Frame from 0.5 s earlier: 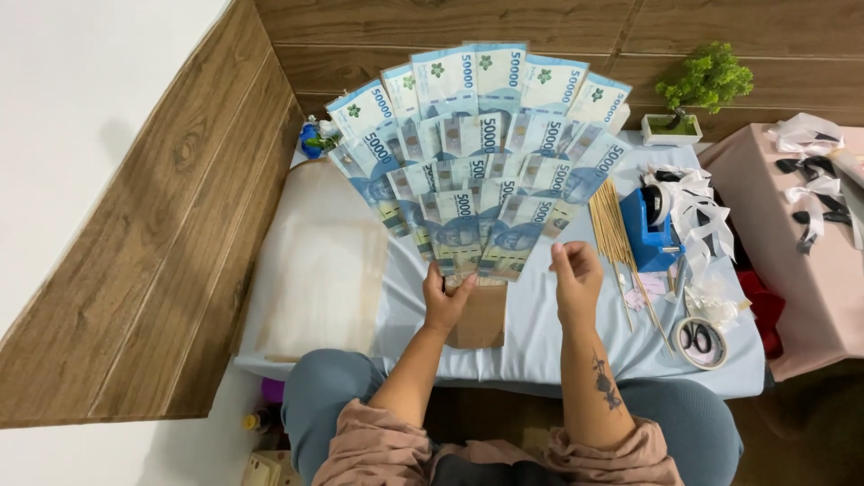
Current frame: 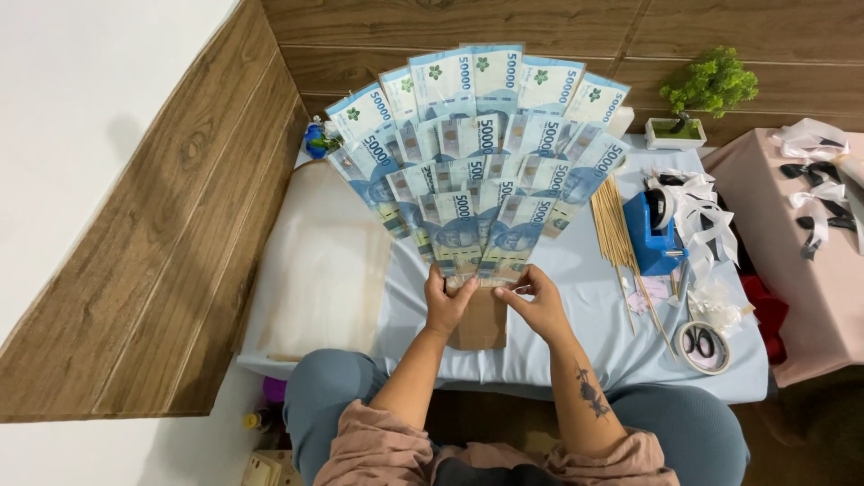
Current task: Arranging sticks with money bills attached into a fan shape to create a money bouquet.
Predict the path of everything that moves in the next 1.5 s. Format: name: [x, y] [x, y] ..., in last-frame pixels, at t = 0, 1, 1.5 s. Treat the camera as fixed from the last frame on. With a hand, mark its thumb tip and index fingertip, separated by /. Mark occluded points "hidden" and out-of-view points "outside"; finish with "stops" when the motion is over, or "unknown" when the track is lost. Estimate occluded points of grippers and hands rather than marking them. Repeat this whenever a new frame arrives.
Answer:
fan-shaped money bouquet with cardboard base: [475, 192] [481, 221] [471, 261]
left hand: [484, 272]/[454, 279] [490, 280]/[461, 259] [485, 296]/[451, 272]
right hand: [496, 294]/[513, 285] [487, 309]/[499, 300] [490, 317]/[519, 309]

